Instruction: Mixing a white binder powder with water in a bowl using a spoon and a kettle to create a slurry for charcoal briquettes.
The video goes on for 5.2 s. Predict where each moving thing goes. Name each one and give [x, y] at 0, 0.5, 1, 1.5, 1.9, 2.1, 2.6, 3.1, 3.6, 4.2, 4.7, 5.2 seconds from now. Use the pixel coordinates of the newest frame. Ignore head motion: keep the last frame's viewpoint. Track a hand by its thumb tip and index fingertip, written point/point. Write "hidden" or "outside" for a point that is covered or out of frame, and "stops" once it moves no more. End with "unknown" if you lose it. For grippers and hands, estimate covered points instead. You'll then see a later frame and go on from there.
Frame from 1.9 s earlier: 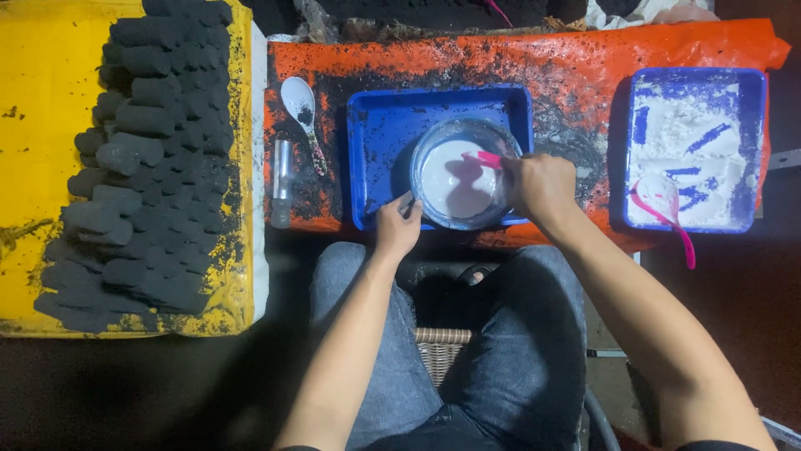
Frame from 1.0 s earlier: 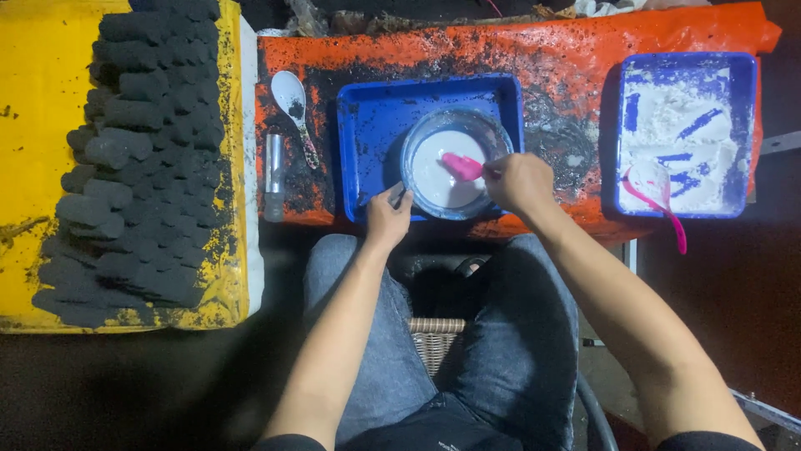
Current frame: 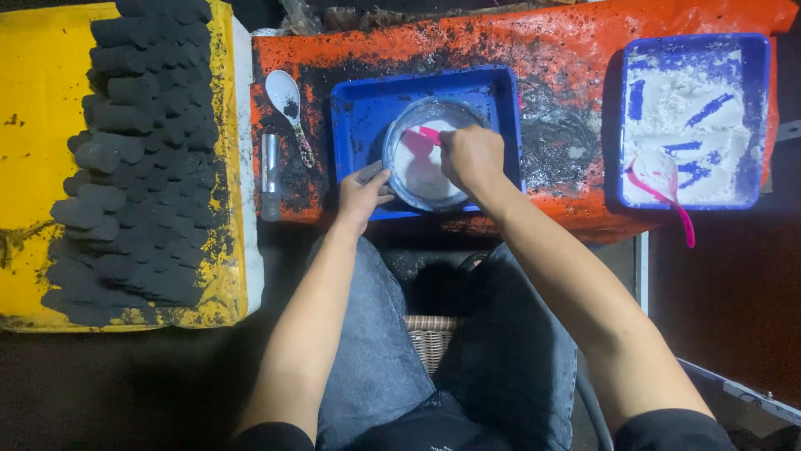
pink plastic spoon: [432, 134] [424, 166] [458, 188] [466, 163] [460, 150] [456, 140] [445, 127] [473, 157] [426, 176] [424, 150] [437, 134] [455, 126]
right hand: [450, 148]/[451, 152] [445, 177]/[448, 182] [485, 197]/[488, 202] [491, 179]/[485, 174] [486, 169]/[476, 156] [480, 157]/[471, 145] [472, 141]/[461, 134] [497, 172]/[502, 170] [446, 187]/[443, 183] [444, 166]/[439, 157] [456, 150]/[450, 142] [470, 144]/[468, 141]

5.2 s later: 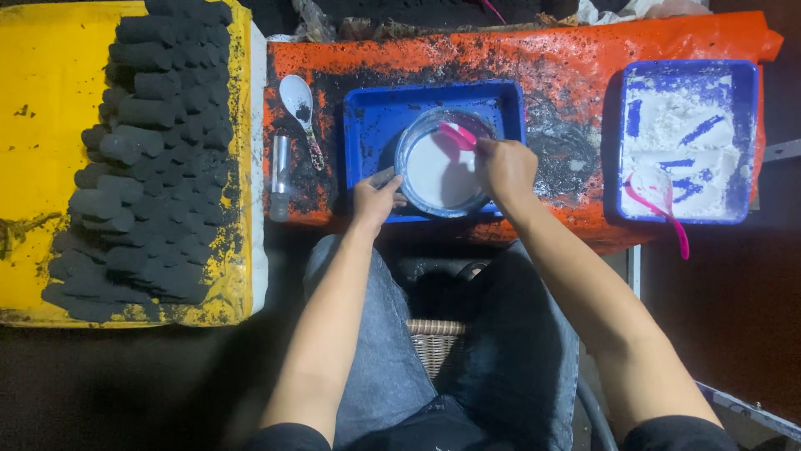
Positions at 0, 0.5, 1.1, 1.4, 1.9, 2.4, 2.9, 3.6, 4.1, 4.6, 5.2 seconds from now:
pink plastic spoon: [464, 135] [435, 176] [483, 159] [468, 135] [451, 183] [459, 156] [456, 140] [473, 177] [458, 143] [473, 181] [439, 167]
right hand: [479, 153]/[476, 150] [456, 184]/[454, 181] [502, 175]/[503, 177] [488, 155]/[486, 154] [470, 189]/[466, 186] [479, 169]/[474, 166] [477, 153]/[468, 148] [492, 186]/[491, 189] [477, 158]/[474, 157] [492, 193]/[487, 192] [460, 182]/[453, 173]

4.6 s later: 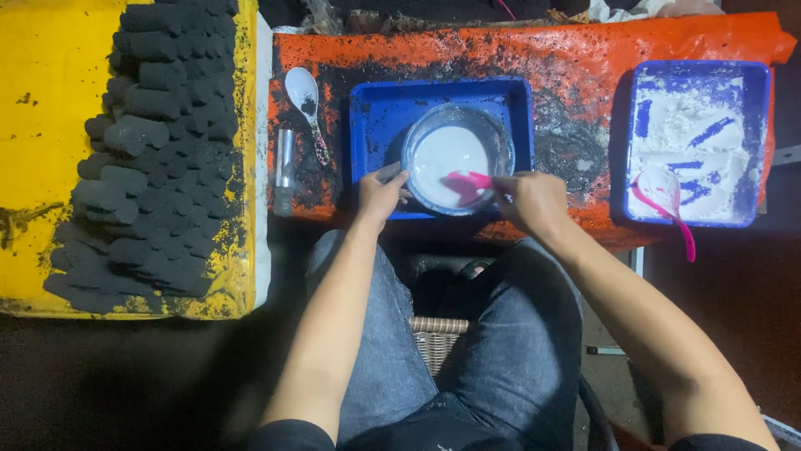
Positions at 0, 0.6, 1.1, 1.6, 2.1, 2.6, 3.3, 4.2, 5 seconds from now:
pink plastic spoon: [479, 180] [445, 165] [491, 147] [447, 184] [477, 139] [452, 191] [488, 144] [482, 175] [487, 187]
left hand: [405, 173]/[399, 167] [405, 172]/[399, 166] [406, 171]/[400, 166] [405, 172]/[400, 167] [405, 172]/[399, 166] [406, 172]/[399, 166] [406, 171]/[400, 167] [412, 163]/[400, 164] [417, 158]/[406, 160]
right hand: [498, 193]/[493, 192] [466, 181]/[459, 172] [507, 170]/[506, 166] [468, 192]/[465, 190] [495, 156]/[491, 152] [472, 202]/[471, 197] [507, 162]/[505, 160] [497, 189]/[500, 185] [506, 209]/[513, 208]

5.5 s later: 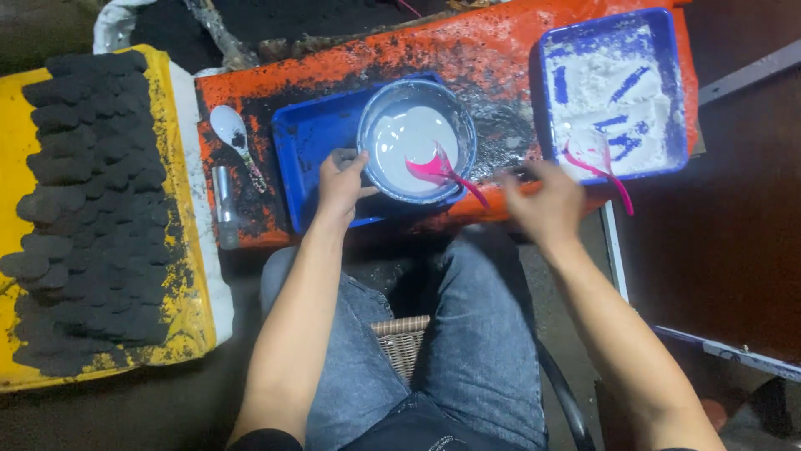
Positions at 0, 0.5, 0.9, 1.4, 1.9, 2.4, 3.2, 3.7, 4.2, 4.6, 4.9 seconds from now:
round blue-grey mixing bowl: [417, 142] [446, 142] [429, 138] [417, 131] [428, 136] [432, 134] [433, 136] [434, 137] [443, 141] [449, 150] [445, 157]
powder-coated pink plastic spoon: [605, 172] [599, 168] [650, 136] [636, 60] [606, 149] [647, 154] [585, 161] [595, 151] [606, 141] [495, 146] [494, 140]
left hand: [367, 149]/[357, 152] [393, 149]/[389, 147] [377, 143]/[373, 146] [363, 143]/[360, 148] [372, 145]/[367, 152] [375, 148]/[370, 153] [376, 144]/[370, 151] [378, 145]/[372, 151] [387, 148]/[381, 152] [395, 155]/[387, 158] [392, 161]/[381, 164]
right hand: [508, 178]/[517, 177] [619, 172]/[629, 182] [666, 150]/[665, 151] [650, 86]/[654, 79] [642, 167]/[639, 154] [676, 168]/[675, 171] [601, 173]/[600, 180] [604, 167]/[602, 174] [617, 158]/[612, 164] [529, 158]/[528, 164] [518, 159]/[520, 164]

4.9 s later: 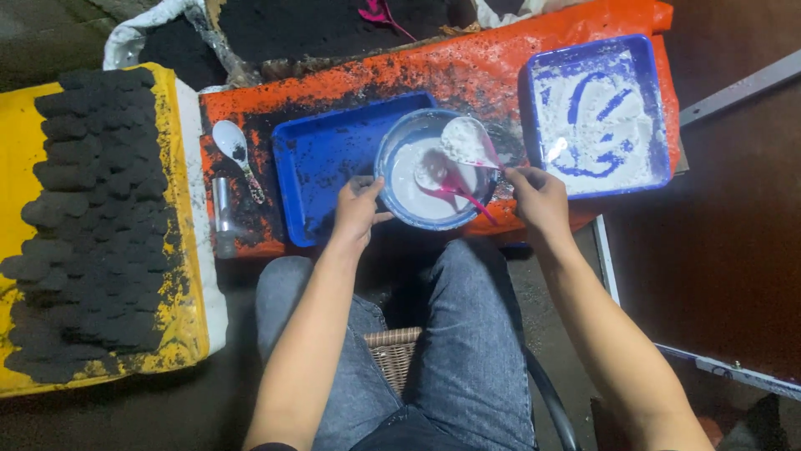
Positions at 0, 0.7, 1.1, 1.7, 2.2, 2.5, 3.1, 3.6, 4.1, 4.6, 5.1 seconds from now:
round blue-grey mixing bowl: [436, 169] [427, 171] [426, 173] [416, 171] [417, 169] [416, 168] [421, 167] [421, 168] [431, 169] stops
powder-coated pink plastic spoon: [483, 154] [494, 160] [453, 173] [524, 142] [583, 147] [569, 159] [588, 177] [590, 153] [625, 162] [583, 182] [565, 166]
left hand: [385, 172]/[375, 175] [374, 178]/[366, 180] [373, 179]/[366, 182] [365, 177]/[357, 181] [367, 175]/[359, 179] [366, 175]/[358, 178] [368, 175]/[362, 178] [369, 175]/[361, 178] [376, 177]/[374, 176] stops
right hand: [505, 172]/[508, 177] [513, 173]/[515, 174] [475, 185]/[478, 181] [549, 167]/[550, 172] [596, 161]/[602, 164] [581, 174]/[586, 177] [600, 197]/[603, 199] [602, 168]/[606, 172] [635, 178]/[635, 182] [595, 198]/[597, 200] [566, 178]/[571, 186]

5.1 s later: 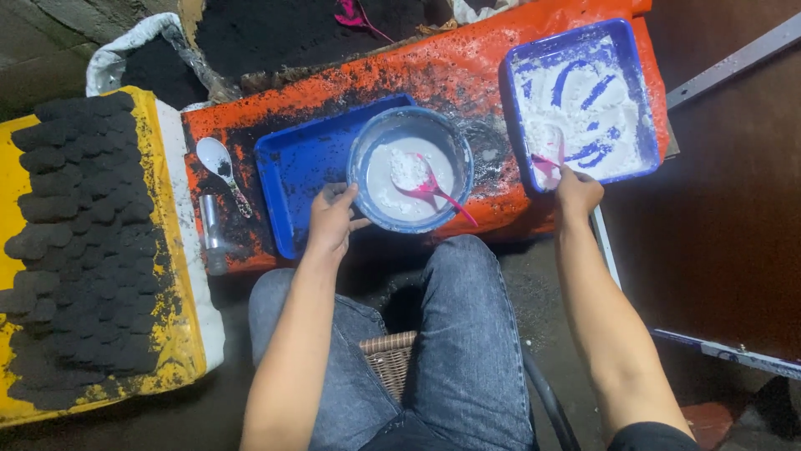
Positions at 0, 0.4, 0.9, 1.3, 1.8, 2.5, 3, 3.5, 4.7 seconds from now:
round blue-grey mixing bowl: [411, 169] [414, 169] [430, 173] [431, 176] [418, 174] [423, 172] [420, 173] [424, 175] [427, 178]
powder-coated pink plastic spoon: [552, 157] [570, 151] [518, 141] [490, 158] [589, 131] [579, 136] [600, 151] [565, 172] [456, 173]
left hand: [356, 181]/[352, 185] [360, 181]/[356, 184] [377, 178]/[370, 181] [378, 183]/[370, 186] [366, 184]/[360, 187] [373, 180]/[364, 182] [370, 182]/[365, 184] [374, 181]/[366, 184] [376, 187]/[370, 191]
right hand: [553, 169]/[559, 176] [578, 171]/[582, 180] [538, 166]/[543, 167] [503, 181]/[510, 175] [596, 147]/[600, 154] [602, 147]/[607, 149] [624, 165]/[627, 164] [585, 184]/[589, 186] [470, 190]/[475, 186]

